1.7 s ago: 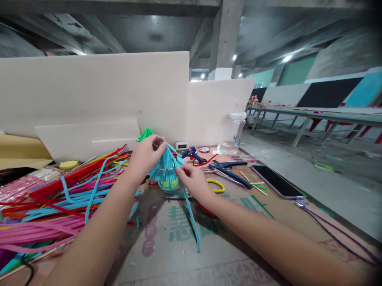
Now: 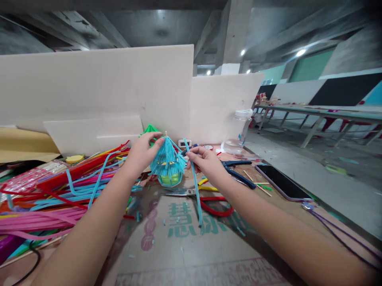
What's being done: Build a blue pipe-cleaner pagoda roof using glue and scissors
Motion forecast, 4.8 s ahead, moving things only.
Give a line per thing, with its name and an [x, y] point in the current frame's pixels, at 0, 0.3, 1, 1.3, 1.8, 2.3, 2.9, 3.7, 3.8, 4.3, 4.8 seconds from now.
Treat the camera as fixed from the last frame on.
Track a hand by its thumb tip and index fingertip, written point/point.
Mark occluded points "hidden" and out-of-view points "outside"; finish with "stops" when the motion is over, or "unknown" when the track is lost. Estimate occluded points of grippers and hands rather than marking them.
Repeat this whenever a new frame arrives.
long blue pipe cleaner: [196, 183] [191, 191] [202, 170] [225, 173] [204, 187] [204, 187] [204, 194] [206, 196] [206, 197] [208, 198] [215, 214]
short blue pipe-cleaner piece: hidden hidden hidden hidden hidden hidden [207, 178] [184, 156] [185, 153] hidden hidden
left hand: [165, 139]/[163, 135] [172, 147]/[167, 136] [170, 147]/[167, 137] stops
right hand: [185, 153]/[187, 156] [180, 161]/[183, 166] [188, 156]/[190, 161] [202, 148]/[201, 150] [205, 174]/[203, 174] [211, 172]/[209, 170] [214, 182]/[209, 179] [181, 161]/[183, 161] [187, 158]/[188, 162] [189, 169]/[187, 167] [191, 149]/[188, 150]

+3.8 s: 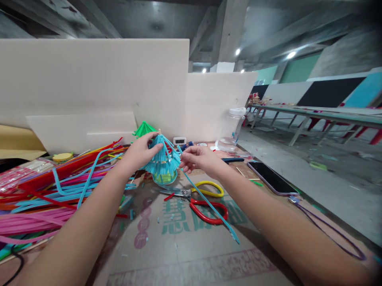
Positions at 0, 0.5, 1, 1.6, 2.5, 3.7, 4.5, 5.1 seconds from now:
long blue pipe cleaner: [200, 193] [202, 195] [208, 210] stops
short blue pipe-cleaner piece: [180, 150] hidden hidden [167, 153] [168, 155] [169, 155] [169, 158] [167, 153]
left hand: [163, 144]/[160, 133] [163, 144]/[160, 133] [162, 144]/[159, 133] [163, 144]/[160, 133] [165, 146]/[163, 133] [167, 151]/[166, 136] [168, 150]/[164, 135] [161, 135]/[158, 134]
right hand: [182, 155]/[182, 159] [184, 166]/[182, 164] [185, 147]/[182, 147] [169, 158]/[172, 164] [169, 165]/[166, 167] [167, 165]/[169, 169] [166, 165]/[169, 168] [167, 161]/[172, 164]

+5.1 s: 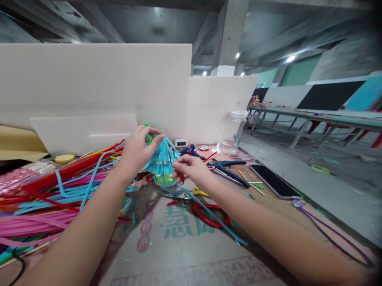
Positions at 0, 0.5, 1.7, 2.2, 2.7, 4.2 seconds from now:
dark blue glue gun: [190, 151] [190, 151] [202, 134] [201, 139] [195, 148] [193, 156]
left hand: [165, 138]/[161, 137] [155, 135]/[159, 136] [167, 147]/[162, 139] stops
right hand: [170, 164]/[175, 167] [187, 153]/[187, 157] [196, 141]/[195, 140] [194, 148]/[193, 150] [189, 158]/[189, 154] [187, 166]/[190, 158]

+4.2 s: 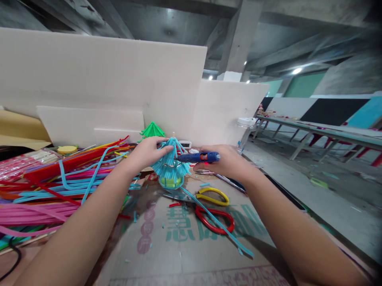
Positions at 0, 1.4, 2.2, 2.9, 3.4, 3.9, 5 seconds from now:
dark blue glue gun: [200, 158] [200, 153] [200, 156] [197, 160] [214, 142] [195, 155] [195, 154]
left hand: [174, 147]/[172, 142] [174, 147]/[171, 143] [175, 147]/[171, 143] [174, 147]/[172, 143] [169, 138]/[166, 134] [166, 129]/[166, 133] [181, 145]/[181, 148]
right hand: [195, 168]/[197, 160] [195, 162]/[204, 159] [194, 166]/[199, 160] [193, 171]/[192, 161] [210, 146]/[210, 153] [197, 160]/[197, 156] [181, 162]/[182, 168]

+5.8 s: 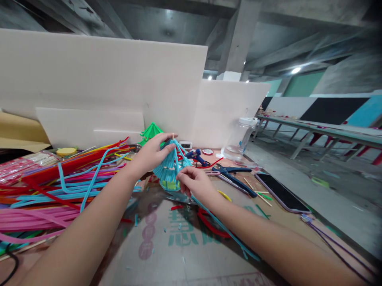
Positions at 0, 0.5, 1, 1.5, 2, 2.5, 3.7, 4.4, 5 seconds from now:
left hand: [175, 145]/[177, 136] [178, 147]/[179, 140] [179, 148]/[179, 141] [179, 148]/[179, 141] [179, 148]/[179, 141] [180, 154]/[177, 142] [182, 155]/[180, 143] [180, 152]/[180, 141] [171, 144]/[173, 139]
right hand: [177, 175]/[178, 180] [176, 176]/[177, 181] [175, 174]/[176, 180] [175, 172]/[177, 179] [175, 171]/[178, 178] [175, 175]/[182, 168] [176, 174]/[182, 173] [180, 171]/[178, 170] [211, 195]/[205, 192]

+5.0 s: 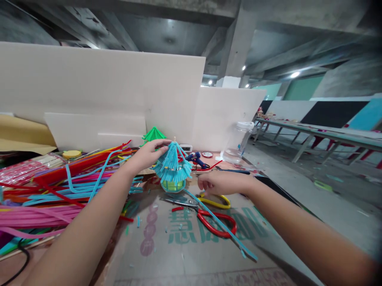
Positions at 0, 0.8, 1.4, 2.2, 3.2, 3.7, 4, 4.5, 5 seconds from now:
long blue pipe cleaner: [219, 223] [230, 215] [204, 220] stops
red and yellow scissors: [207, 210] [220, 202] [235, 183] [223, 180] [217, 180] [216, 179] [217, 180] [215, 181] [213, 181]
left hand: [172, 147]/[174, 143] [176, 153]/[174, 141] [173, 151]/[173, 140] [177, 149]/[179, 141] [181, 152]/[184, 143] stops
right hand: [209, 195]/[204, 193] [231, 199]/[205, 185] [247, 181]/[229, 175] [222, 192]/[209, 179] [215, 190]/[207, 182] [214, 186]/[207, 185] [214, 189]/[208, 185] [211, 191]/[202, 183] [208, 189]/[203, 186]

